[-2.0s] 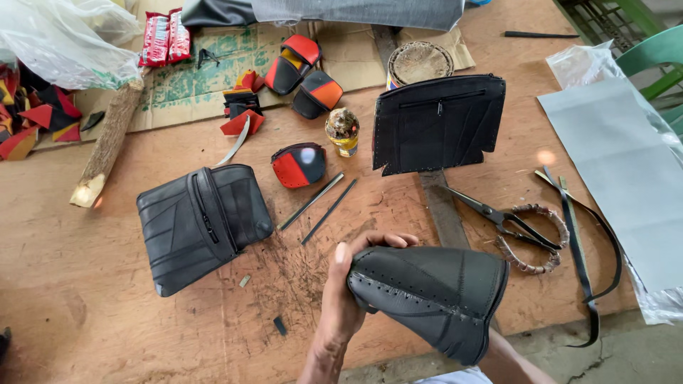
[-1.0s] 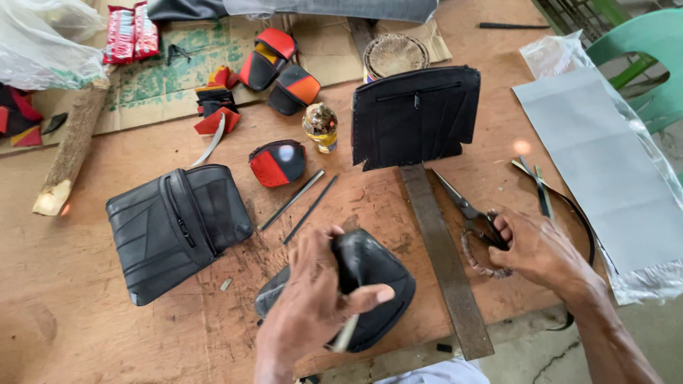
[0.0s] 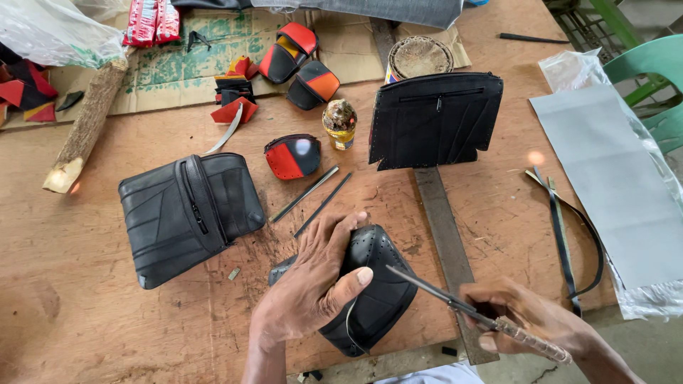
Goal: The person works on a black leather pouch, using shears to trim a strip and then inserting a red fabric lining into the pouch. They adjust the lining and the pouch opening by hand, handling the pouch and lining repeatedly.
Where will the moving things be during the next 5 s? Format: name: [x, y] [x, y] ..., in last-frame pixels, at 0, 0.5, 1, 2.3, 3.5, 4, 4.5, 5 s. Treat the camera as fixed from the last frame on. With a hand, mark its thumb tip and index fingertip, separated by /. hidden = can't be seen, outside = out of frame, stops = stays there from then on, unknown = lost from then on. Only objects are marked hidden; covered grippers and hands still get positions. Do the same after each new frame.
black leather pouch with laced seam: [365, 290] [363, 291] [359, 293] [374, 263] [379, 276] [376, 279] [357, 304] [363, 301]
shears with wrapped handle: [486, 318] [482, 311] [481, 300] [509, 224] stops
short leather lace offcut: [350, 325] [350, 323] [350, 325] [392, 288] hidden hidden [402, 243] [361, 206]
left hand: [367, 267]/[362, 218] [370, 266]/[366, 219] [380, 269]/[364, 215] [390, 244]/[352, 191] [375, 255]/[362, 203] [373, 247]/[361, 200] [353, 262]/[351, 229] [365, 287]/[349, 235]
right hand: [488, 348]/[473, 329] [478, 337]/[478, 320] [476, 322]/[485, 299] [433, 263]/[433, 260] [411, 235]/[406, 202] [392, 235]/[403, 243] [400, 250]/[404, 240] [378, 207]/[375, 185]

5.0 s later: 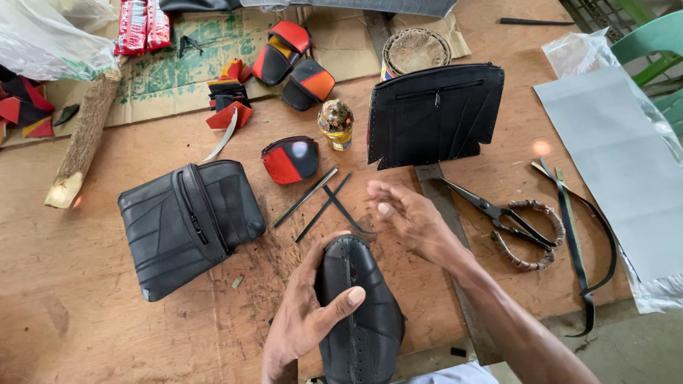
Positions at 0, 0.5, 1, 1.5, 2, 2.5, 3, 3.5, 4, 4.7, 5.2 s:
black leather pouch with laced seam: [357, 309] [406, 288] [426, 283] [424, 276] [424, 276] [403, 295] [251, 318] [211, 302] stops
black zippered pouch with red lining: [434, 115] [434, 115] [434, 115] [434, 115] [434, 115] [434, 115] [434, 115] [434, 115] [448, 137] [421, 226] [397, 252]
left hand: [362, 293]/[346, 238] [413, 247]/[393, 222] [455, 243]/[416, 200] [474, 265]/[420, 195] [460, 239]/[425, 208] [389, 246]/[361, 221] [333, 302]/[310, 274] [408, 235]/[408, 204] [457, 261]/[454, 219] [396, 241]/[345, 205] [380, 259]/[424, 229]
right hand: [376, 208]/[373, 185] [438, 287]/[418, 238] [477, 273]/[451, 229] [483, 271]/[456, 226] [481, 271]/[455, 225] [447, 344]/[473, 270] [333, 361]/[313, 283] [421, 134]/[419, 87] [450, 120]/[444, 109] [453, 195]/[454, 180] [430, 235]/[404, 200]

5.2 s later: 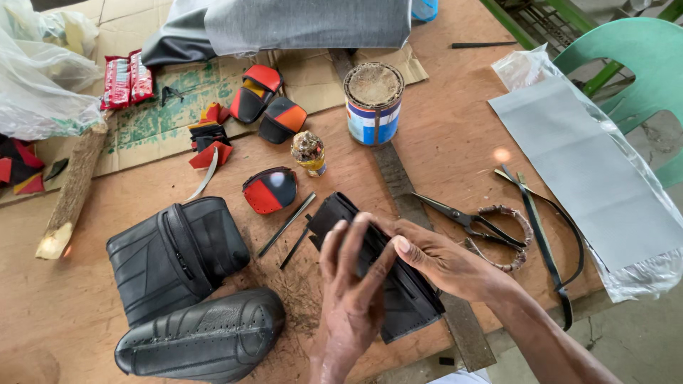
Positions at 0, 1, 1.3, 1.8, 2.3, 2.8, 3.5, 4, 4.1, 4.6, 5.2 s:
black zippered pouch with red lining: [379, 267] [376, 256] [367, 262] [363, 257] [353, 281] [360, 277] [379, 278] [321, 233] [314, 224] [260, 243] [370, 277]
short leather lace offcut: [309, 219] [309, 219] [309, 219] [309, 219] [309, 219] [309, 219] [398, 356] [377, 296] [374, 280] [396, 241] [376, 236]
left hand: [362, 275]/[397, 242] [430, 337]/[406, 265] [421, 348]/[391, 280] [426, 325]/[402, 286] [352, 282]/[322, 277] [356, 299]/[345, 279] [322, 238]/[330, 239] [249, 247]/[271, 254] [238, 250]/[262, 255] [155, 302]/[166, 267] [293, 274]/[305, 262]
right hand: [401, 247]/[379, 217] [424, 295]/[413, 282] [416, 310]/[396, 301] [416, 306]/[416, 305] [412, 320]/[375, 255] [416, 289]/[388, 276] [438, 227]/[416, 200] [401, 306]/[400, 259] [391, 304]/[387, 273] [402, 239]/[403, 241] [442, 213]/[399, 215]

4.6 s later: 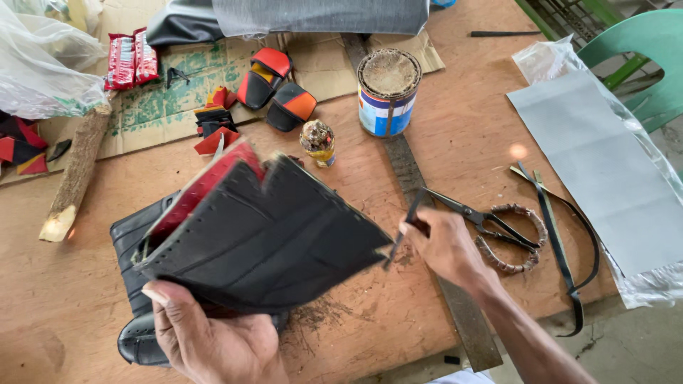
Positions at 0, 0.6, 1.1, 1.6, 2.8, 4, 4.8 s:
black zippered pouch with red lining: [261, 233] [373, 268] [391, 280] [386, 291] [428, 309] [402, 277] [417, 232]
short leather lace offcut: [402, 233] [383, 228] [361, 222] stops
left hand: [150, 294]/[162, 256] [295, 264]/[308, 252] [367, 299]/[375, 276] [364, 294]/[372, 271] [429, 344]/[444, 301] [434, 304]/[427, 261] [435, 335]/[410, 281]
right hand: [408, 230]/[409, 232] [452, 205]/[406, 205] [473, 243]/[414, 233] [446, 246]/[408, 225] [473, 258]/[446, 235] [462, 217]/[415, 186] [451, 180]/[446, 161]

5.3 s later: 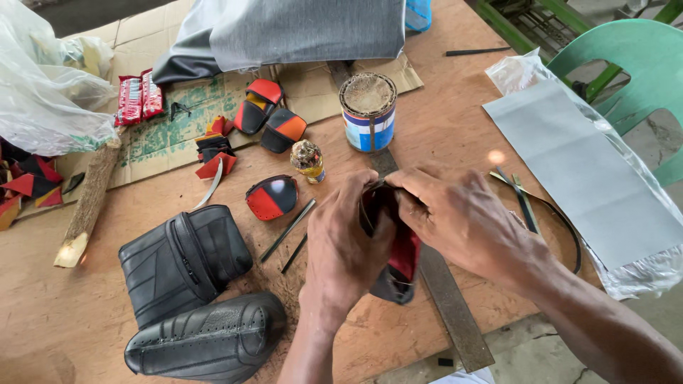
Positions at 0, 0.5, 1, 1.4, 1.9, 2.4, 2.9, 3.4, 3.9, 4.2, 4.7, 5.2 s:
black zippered pouch with red lining: [393, 247] [387, 249] [381, 242] [368, 240] [370, 259] [388, 266] [427, 282] [416, 285] [406, 322] [415, 311] [421, 300] [415, 282]
left hand: [385, 209]/[372, 173] [366, 215]/[373, 185] [355, 198]/[357, 190] [320, 188]/[315, 189] [344, 199]/[334, 201] [359, 198]/[348, 182] [382, 264]/[381, 231] [393, 303]/[391, 227] [394, 347]/[401, 301] [384, 333]/[392, 301] [418, 333]/[420, 300] [406, 333]/[398, 319]
right hand: [399, 206]/[390, 183] [393, 208]/[383, 185] [377, 193]/[377, 187] [407, 208]/[417, 176] [392, 260]/[385, 242] [405, 253]/[406, 224] [399, 286]/[387, 253] [430, 333]/[384, 268] [505, 380]/[400, 330] [458, 350]/[433, 319] [443, 321]/[436, 297] [466, 320]/[472, 294]

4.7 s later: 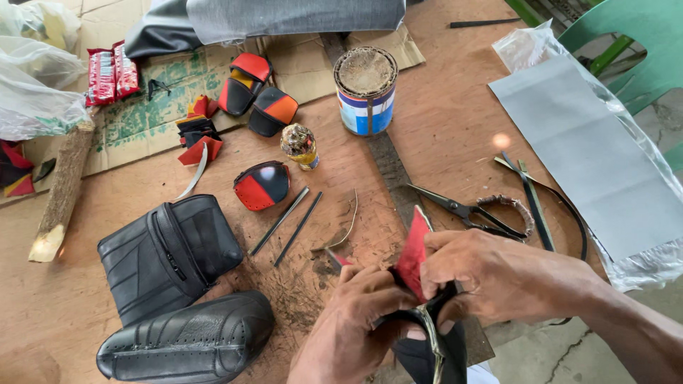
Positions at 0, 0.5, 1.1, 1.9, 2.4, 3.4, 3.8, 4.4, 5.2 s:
black zippered pouch with red lining: [422, 304] [415, 284] [409, 308] [407, 292] [406, 288] [428, 285] [407, 245] [359, 325] [369, 327]
left hand: [418, 338]/[420, 304] [405, 338]/[397, 324] outside/[414, 356] [412, 347]/[407, 300] [361, 303]/[360, 291] outside [345, 245]/[366, 243] [335, 265]/[349, 273] [340, 295]/[350, 265]
right hand: [444, 326]/[437, 300] [469, 326]/[475, 297] [446, 375]/[447, 358] [431, 350]/[429, 326] [458, 336]/[445, 312] [420, 289]/[432, 279] [413, 341]/[381, 290] outside/[406, 332] [390, 331]/[371, 272]

